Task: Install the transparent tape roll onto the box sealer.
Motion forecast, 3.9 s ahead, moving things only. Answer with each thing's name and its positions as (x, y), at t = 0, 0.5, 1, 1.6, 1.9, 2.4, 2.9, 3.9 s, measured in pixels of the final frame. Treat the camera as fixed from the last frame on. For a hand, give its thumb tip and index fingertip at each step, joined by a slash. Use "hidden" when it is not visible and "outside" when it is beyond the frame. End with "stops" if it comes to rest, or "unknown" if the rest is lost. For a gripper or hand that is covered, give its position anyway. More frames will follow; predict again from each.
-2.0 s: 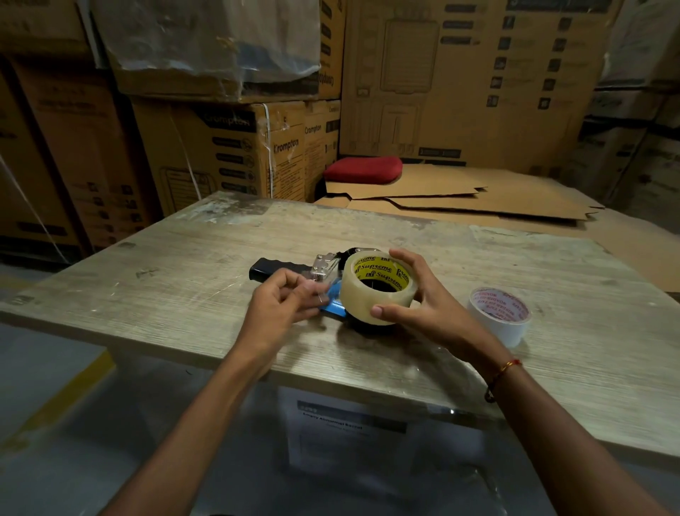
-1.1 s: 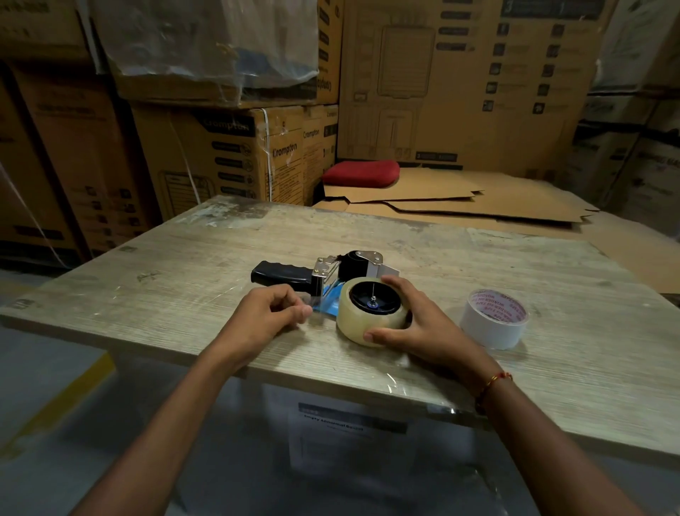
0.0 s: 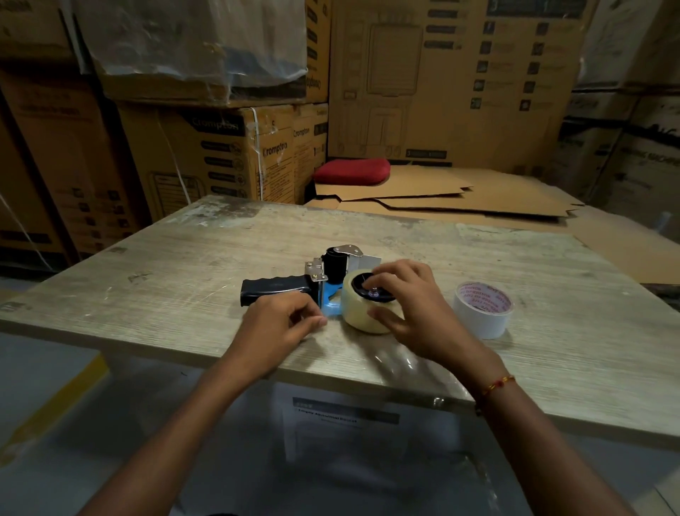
transparent tape roll: (370, 301) (361, 298) (369, 299) (378, 300) (379, 296) (379, 284) (366, 268) (371, 267)
blue and black box sealer: (327, 290) (325, 290) (325, 299) (336, 305) (339, 309) (354, 317) (373, 308) (375, 308)
left hand: (326, 320)/(322, 322) (309, 291)/(303, 269) (319, 326)/(299, 298) (332, 350)/(321, 317) (356, 355)/(327, 328) (330, 294)/(332, 300) (335, 286)/(342, 268) (361, 284)/(358, 284)
right hand: (368, 309)/(363, 283) (336, 301)/(338, 301) (337, 282)/(337, 284) (339, 281)/(342, 279) (327, 254)/(341, 267) (343, 286)/(346, 289) (370, 287)/(355, 284) (401, 246)/(384, 268)

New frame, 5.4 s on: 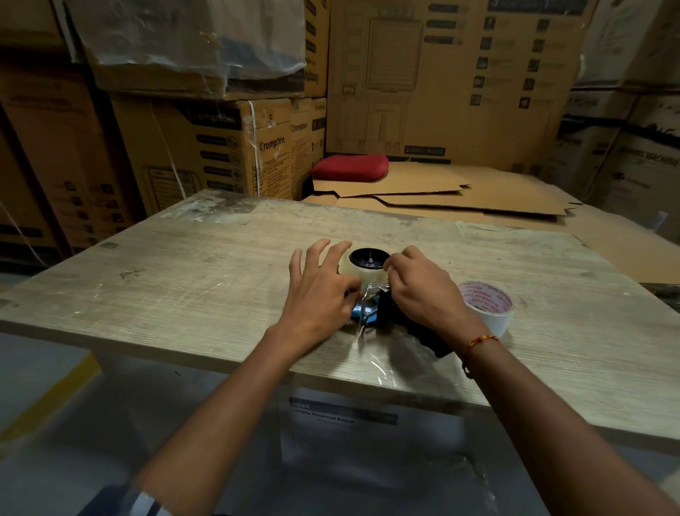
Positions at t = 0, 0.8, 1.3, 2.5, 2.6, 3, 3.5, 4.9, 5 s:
transparent tape roll: (367, 268) (364, 269) (360, 271) (356, 269) (356, 269) (355, 268) (355, 267) (347, 269) (345, 269)
blue and black box sealer: (374, 307) (370, 307) (361, 309) (356, 305) stops
left hand: (359, 293)/(355, 301) (346, 307)/(341, 317) (338, 312)/(332, 321) (287, 296)/(280, 305) (285, 297)/(276, 297) (287, 338)/(294, 332) (286, 312)/(279, 292) (299, 295)/(303, 292) (298, 297)/(303, 293)
right hand: (388, 263)/(385, 270) (389, 259)/(395, 274) (369, 269)/(377, 289) (370, 264)/(376, 278) (371, 265)/(378, 279) (371, 264)/(376, 276) (373, 264)/(378, 279) (369, 266)/(372, 279) (368, 267)/(371, 281)

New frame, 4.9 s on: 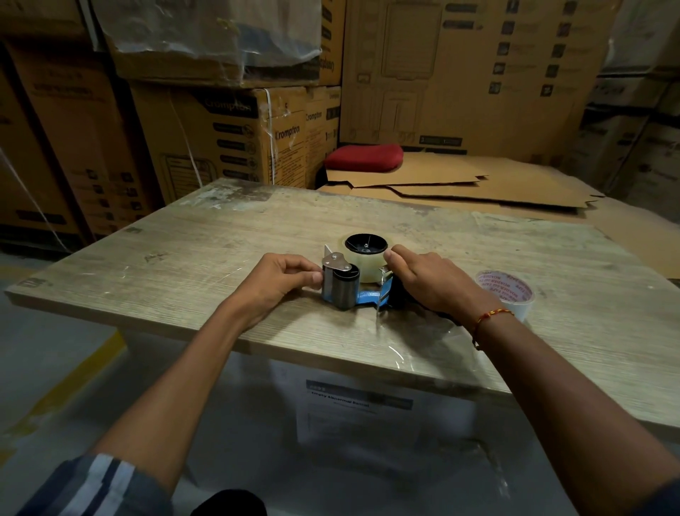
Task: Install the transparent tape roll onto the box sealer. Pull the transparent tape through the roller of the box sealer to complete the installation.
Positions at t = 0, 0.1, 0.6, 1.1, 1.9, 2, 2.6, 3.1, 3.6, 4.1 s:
transparent tape roll: (365, 255) (364, 256) (365, 258) (364, 256) (376, 244) (377, 240) (396, 196) (430, 163) (413, 128) (381, 122)
blue and black box sealer: (371, 293) (371, 293) (370, 297) (371, 295) (382, 272) (382, 265) (397, 205) (434, 174) (413, 149) (366, 154)
left hand: (318, 280)/(322, 278) (317, 282)/(322, 279) (311, 279)/(322, 278) (313, 277)/(323, 281) (332, 229)/(335, 236) (336, 219)/(339, 221) (364, 160)/(361, 161) (384, 74)/(384, 88) (385, 81)/(384, 114) (356, 118)/(351, 132)
right hand: (388, 253)/(390, 267) (386, 254)/(389, 268) (380, 291)/(370, 275) (371, 295)/(375, 259) (388, 288)/(390, 291) (387, 280)/(387, 285) (399, 206)/(393, 231) (439, 171)/(433, 200) (415, 153)/(410, 180) (364, 134)/(370, 163)

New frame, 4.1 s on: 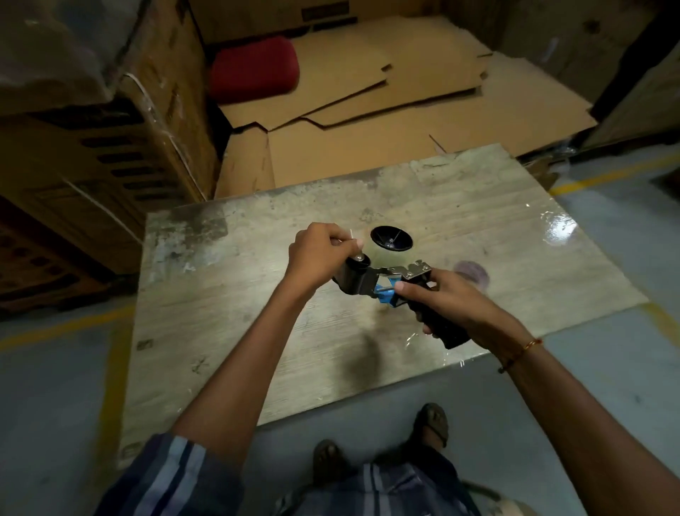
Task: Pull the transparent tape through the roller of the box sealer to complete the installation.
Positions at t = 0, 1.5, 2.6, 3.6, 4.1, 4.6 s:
transparent tape roll: (391, 246) (466, 266) (455, 318) (453, 348) (450, 367) (451, 358)
blue and black box sealer: (394, 286) (451, 317) (447, 363) (437, 377) (431, 382) (432, 380)
left hand: (362, 238)/(357, 243) (387, 312)/(403, 363) (393, 333)/(404, 338) (413, 330)/(402, 296) (421, 319)/(414, 287) (409, 337)/(412, 293)
right hand: (394, 282)/(400, 292) (449, 321)/(470, 311) (442, 384)/(477, 357) (428, 397)/(464, 376) (428, 402)/(460, 381) (426, 397)/(463, 375)

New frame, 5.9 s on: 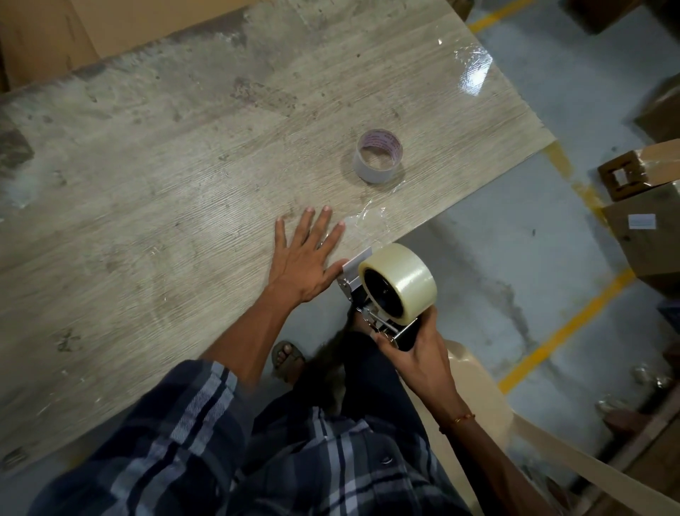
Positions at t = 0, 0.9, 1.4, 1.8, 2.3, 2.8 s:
transparent tape roll: (396, 283) (422, 272) (338, 237) (240, 223) (204, 179) (211, 163)
blue and black box sealer: (376, 316) (397, 316) (343, 293) (271, 271) (249, 211) (255, 192)
left hand: (345, 257)/(338, 218) (344, 247)/(344, 247) (319, 249)/(306, 240) (221, 240)/(215, 248) (205, 203)/(218, 224) (205, 187)/(207, 211)
right hand: (373, 336)/(408, 302) (400, 318)/(396, 331) (351, 281)/(359, 287) (287, 278)/(296, 234) (269, 207)/(260, 175) (275, 194)/(258, 159)

